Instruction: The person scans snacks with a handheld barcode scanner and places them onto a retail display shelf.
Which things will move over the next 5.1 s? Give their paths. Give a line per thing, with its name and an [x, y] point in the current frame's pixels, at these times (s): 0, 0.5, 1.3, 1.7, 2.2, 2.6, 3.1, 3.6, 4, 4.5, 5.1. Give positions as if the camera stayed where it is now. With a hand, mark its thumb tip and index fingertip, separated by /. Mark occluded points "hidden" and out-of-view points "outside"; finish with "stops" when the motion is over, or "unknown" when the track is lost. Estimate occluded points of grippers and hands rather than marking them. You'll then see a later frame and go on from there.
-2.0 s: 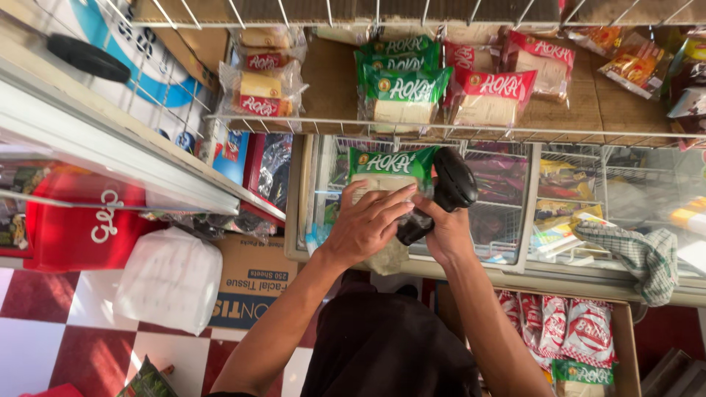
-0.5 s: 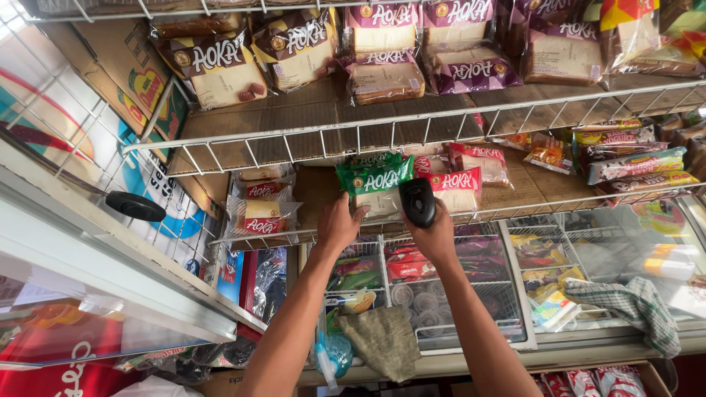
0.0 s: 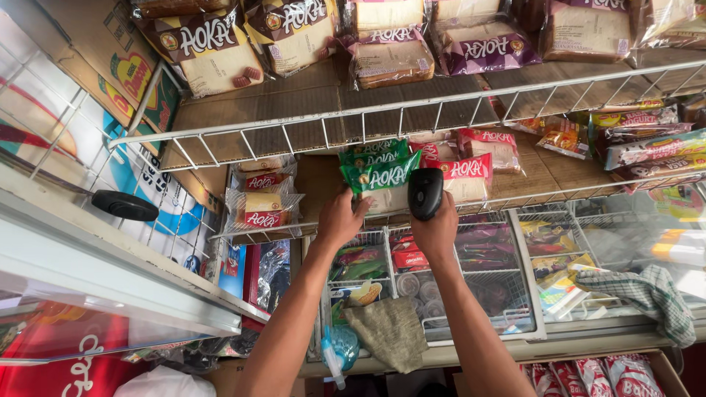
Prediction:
black handheld barcode scanner: [425, 193] [422, 195] [429, 246] [468, 359] outside outside outside outside outside outside outside
green Aoka bread packet: [381, 184] [381, 191] [384, 233] [469, 253] stops
left hand: [373, 201]/[360, 195] [376, 205]/[366, 194] [370, 242]/[353, 224] [408, 320]/[393, 300] outside outside outside outside outside outside outside
right hand: [414, 204]/[427, 194] [415, 207]/[430, 189] [414, 251]/[426, 246] [443, 356]/[448, 341] outside outside outside outside outside outside outside

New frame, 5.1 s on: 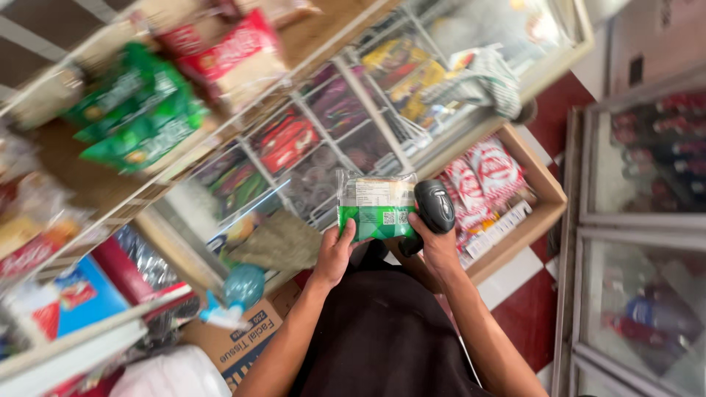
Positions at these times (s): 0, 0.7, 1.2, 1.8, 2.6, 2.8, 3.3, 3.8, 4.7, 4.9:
black handheld barcode scanner: [431, 211] [337, 187] [289, 172] [273, 195] [286, 176] [284, 152] [278, 136] [273, 98] [184, 51] [167, 60]
green Aoka bread packet: [376, 206] [263, 225] [217, 212] [205, 208] [192, 227] [191, 222] [166, 158] [105, 123] [22, 66] [58, 101]
left hand: [351, 220]/[367, 219] [234, 249]/[220, 225] [210, 228]/[208, 207] [204, 219]/[197, 212] [201, 225]/[167, 211] [211, 241]/[184, 216] [177, 211]/[166, 177] [114, 172]/[71, 143] [40, 113]/[24, 91] [47, 115]/[26, 93]
right hand: [411, 218]/[418, 202] [303, 213]/[307, 195] [245, 203]/[249, 184] [237, 228]/[242, 223] [251, 194]/[248, 180] [256, 181]/[249, 147] [210, 179]/[228, 134] [209, 129]/[218, 105] [135, 89]/[150, 64] [120, 98]/[117, 65]

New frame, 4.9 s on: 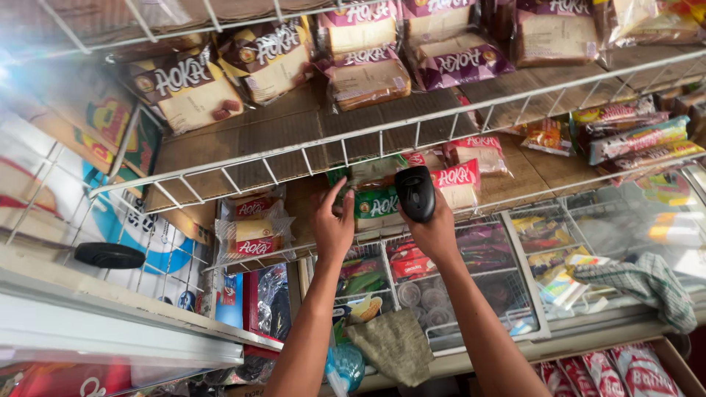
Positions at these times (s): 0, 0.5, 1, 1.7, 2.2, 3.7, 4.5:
black handheld barcode scanner: [415, 194] outside outside outside outside outside outside
open cardboard box of snacks: [601, 373] [601, 373] [601, 373] [601, 373] [601, 373] outside outside
red and white Baliko snack packet: [604, 376] [604, 376] [604, 376] outside outside outside outside
left hand: [352, 195]/[347, 180] [488, 385]/[488, 383] outside outside outside outside outside
right hand: [401, 205]/[412, 189] [486, 394]/[491, 382] outside outside outside outside outside

